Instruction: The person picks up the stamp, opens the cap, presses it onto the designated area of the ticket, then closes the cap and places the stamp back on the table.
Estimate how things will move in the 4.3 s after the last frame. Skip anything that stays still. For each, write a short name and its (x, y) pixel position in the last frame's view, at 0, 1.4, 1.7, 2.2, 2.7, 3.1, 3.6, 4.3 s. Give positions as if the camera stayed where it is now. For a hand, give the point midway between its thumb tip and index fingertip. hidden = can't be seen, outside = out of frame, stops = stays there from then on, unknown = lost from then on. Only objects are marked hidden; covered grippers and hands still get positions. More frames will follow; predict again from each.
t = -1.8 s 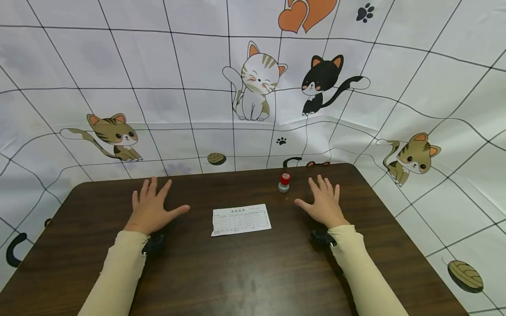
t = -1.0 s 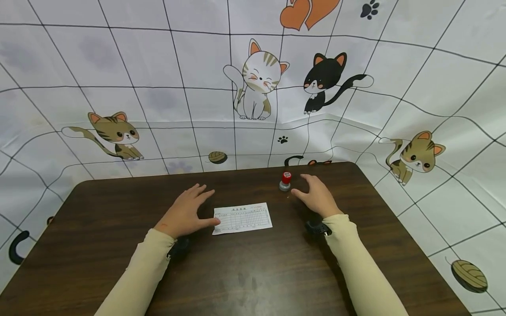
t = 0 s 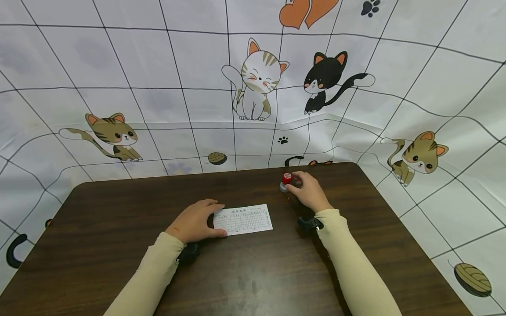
red and gray stamp: (286, 180) (285, 179) (280, 178) (267, 181) (253, 187) (245, 192) (242, 195) (240, 196)
round gray stamp cap: (283, 189) (282, 187) (276, 185) (260, 185) (244, 191) (235, 195) (229, 197) (226, 199)
left hand: (224, 219) (224, 217) (224, 210) (227, 204) stops
right hand: (286, 180) (281, 177) (276, 178) (264, 181) (252, 187) (244, 193) (241, 196) (240, 198)

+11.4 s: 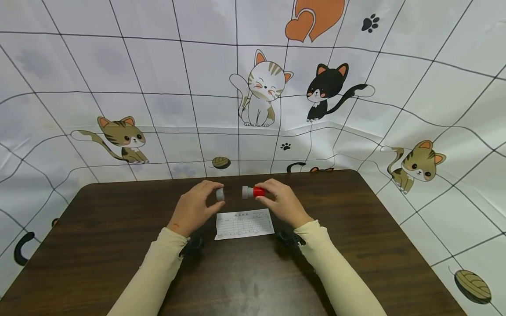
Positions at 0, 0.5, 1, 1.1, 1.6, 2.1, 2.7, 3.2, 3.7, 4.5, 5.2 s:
red and gray stamp: (254, 192) (257, 190) (261, 190) (261, 190) (263, 191) stops
round gray stamp cap: (220, 194) (216, 194) (209, 192) (205, 192) (195, 197) (190, 199) stops
left hand: (221, 194) (217, 194) (211, 192) (207, 192) (195, 196) (191, 199) (189, 202) (188, 196) (218, 203) (226, 223) (223, 217)
right hand: (253, 193) (256, 192) (259, 192) (259, 192) (261, 192) stops

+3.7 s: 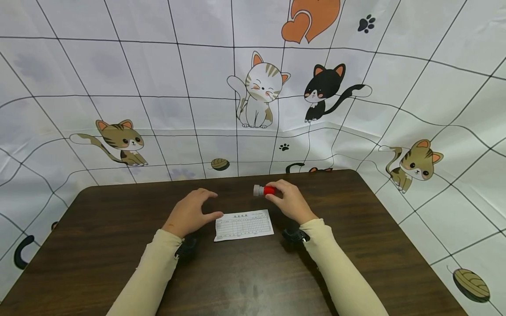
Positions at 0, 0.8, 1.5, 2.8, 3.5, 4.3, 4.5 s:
red and gray stamp: (265, 190) (265, 191) (266, 192) (266, 191) (264, 197) (260, 207) (260, 208)
white paper ticket: (244, 225) (244, 224) (242, 218) stops
left hand: (217, 204) (225, 225) (222, 218) (221, 216) unknown
right hand: (263, 192) (263, 193) (264, 193) (267, 191) (261, 195) (256, 204) (256, 205)

